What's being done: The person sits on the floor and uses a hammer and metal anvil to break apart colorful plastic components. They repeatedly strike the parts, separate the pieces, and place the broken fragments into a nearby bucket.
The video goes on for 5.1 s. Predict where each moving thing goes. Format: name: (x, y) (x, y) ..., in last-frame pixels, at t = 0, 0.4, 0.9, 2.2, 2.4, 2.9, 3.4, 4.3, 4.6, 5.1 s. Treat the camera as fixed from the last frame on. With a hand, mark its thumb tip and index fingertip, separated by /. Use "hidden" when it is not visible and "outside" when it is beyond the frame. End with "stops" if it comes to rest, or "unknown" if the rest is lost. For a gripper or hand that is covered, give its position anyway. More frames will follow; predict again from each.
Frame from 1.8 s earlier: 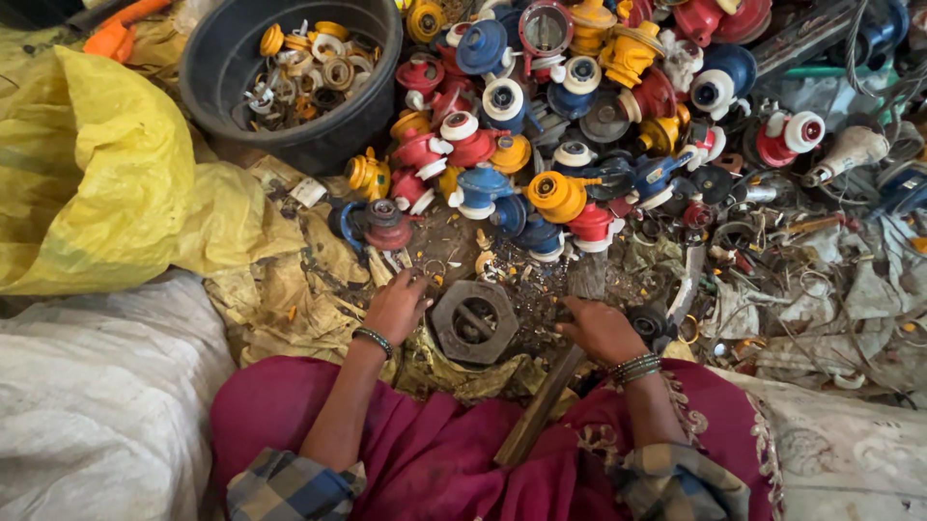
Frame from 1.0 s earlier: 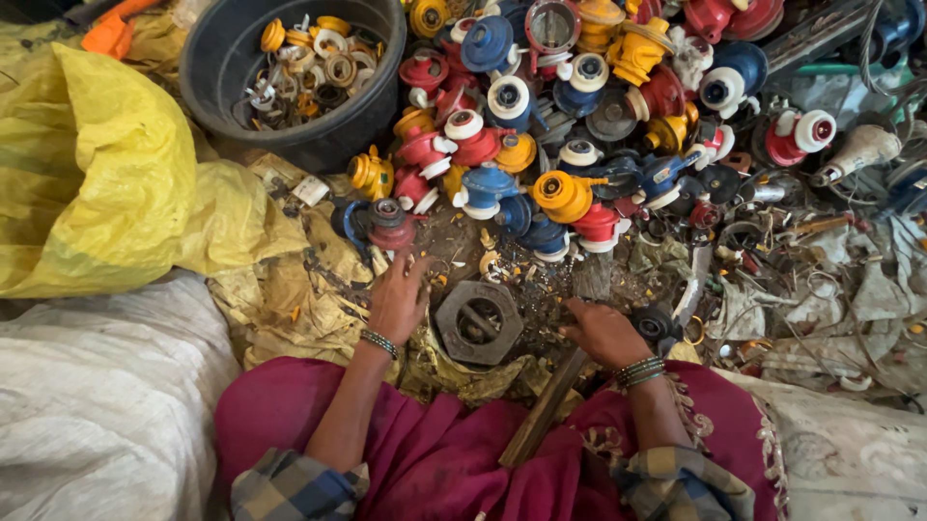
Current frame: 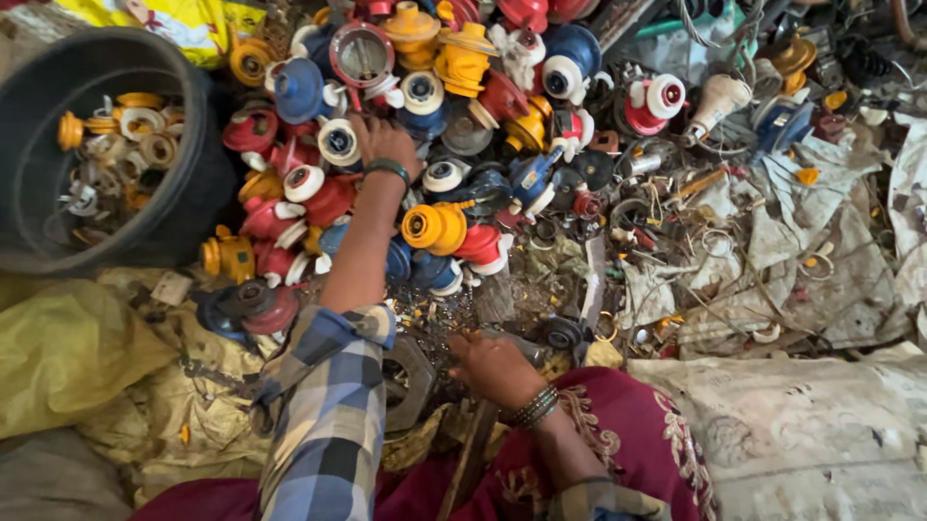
wooden-handled hammer: (482, 423) (482, 423) (482, 423) (482, 423) (482, 423) (489, 420) (508, 395) (423, 397) (395, 407) (421, 386)
grey metal gas regulator: hidden hidden (404, 148) (381, 408) (368, 432) (343, 333) (375, 340) (356, 343) stops
left hand: (417, 161)/(395, 130) (410, 168)/(391, 133) (419, 178)/(395, 129) (351, 423)/(363, 395) (334, 411)/(360, 390) (307, 313)/(323, 325) (331, 306)/(349, 332) (313, 319)/(339, 333) stops
right hand: (454, 375)/(459, 346) (453, 372)/(457, 343) (453, 358)/(454, 325) (416, 417)/(381, 413) (387, 459)/(374, 413) (482, 406)/(492, 376) (508, 361)/(496, 364) (411, 440)/(435, 407) (385, 437)/(405, 398) (401, 427)/(427, 395)

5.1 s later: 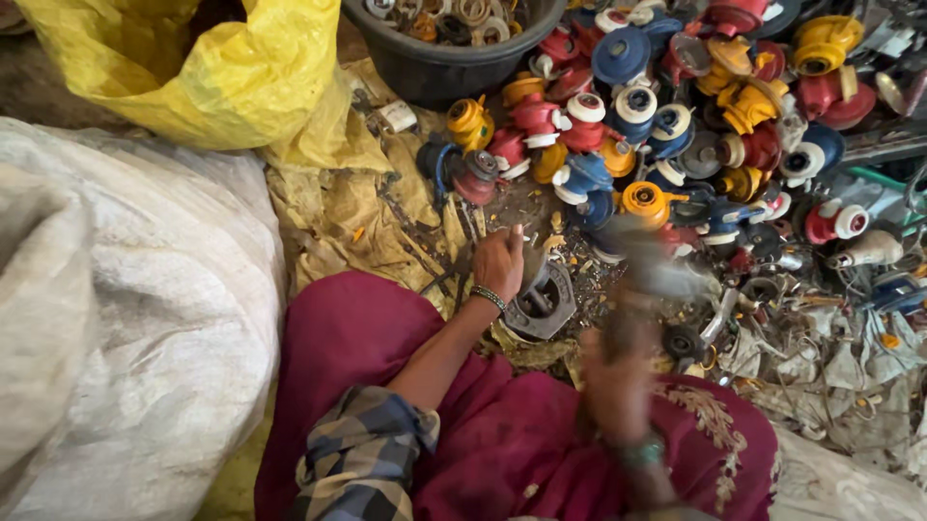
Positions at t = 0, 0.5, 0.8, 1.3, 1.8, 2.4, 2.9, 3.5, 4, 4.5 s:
wooden-handled hammer: (629, 318) (733, 325) (612, 343) (576, 330) (625, 334) (578, 371) (574, 369) (621, 334) (784, 355) (806, 340)
right hand: (587, 342)/(616, 329) (646, 348)/(672, 338) (589, 355)/(607, 342) (562, 351)/(581, 337) (600, 346)/(633, 332) (561, 378)/(569, 381) (559, 378)/(568, 380) (589, 355)/(607, 341) (662, 368)/(674, 351) (707, 368)/(708, 351)

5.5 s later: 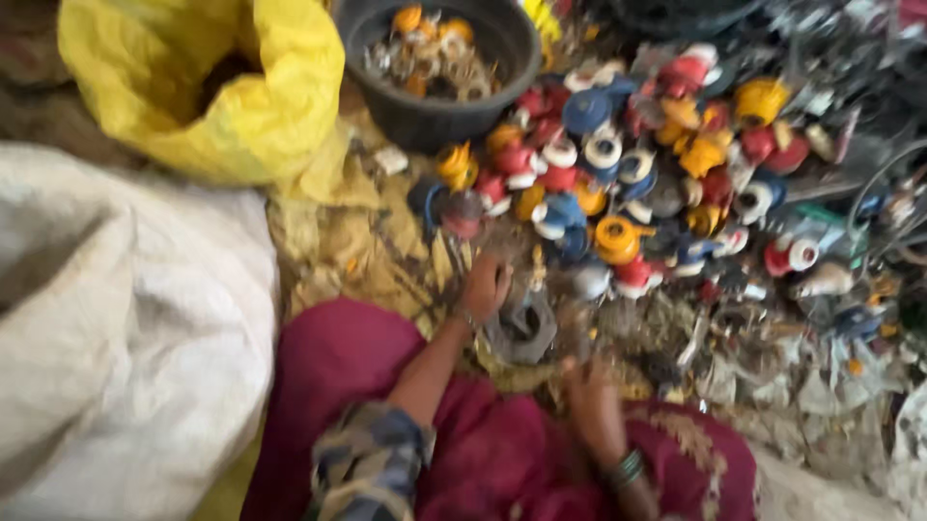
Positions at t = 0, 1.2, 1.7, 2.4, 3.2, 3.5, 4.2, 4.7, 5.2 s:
wooden-handled hammer: (577, 336) (570, 343) (582, 360) (659, 334) (770, 322) (632, 316) (632, 307) (624, 359) (622, 367)
grey metal gas regulator: (516, 284) (509, 273) (505, 277) (503, 282) (510, 280) (507, 278) (508, 276) (497, 273) (499, 288)
left hand: (504, 258)/(498, 252) (502, 256)/(497, 252) (497, 244)/(494, 250) (504, 246)/(499, 247) (510, 248)/(501, 245) (507, 249)/(500, 240) (506, 250)/(499, 245) (491, 242)/(486, 239) (492, 259)/(490, 259)
right hand: (577, 345)/(579, 348) (564, 362)/(575, 357) (580, 363)/(576, 377) (638, 367)/(635, 361) (622, 334)/(627, 329) (629, 353)/(625, 356) (628, 336)/(629, 345) (624, 344)/(614, 359) (610, 495)/(583, 441)

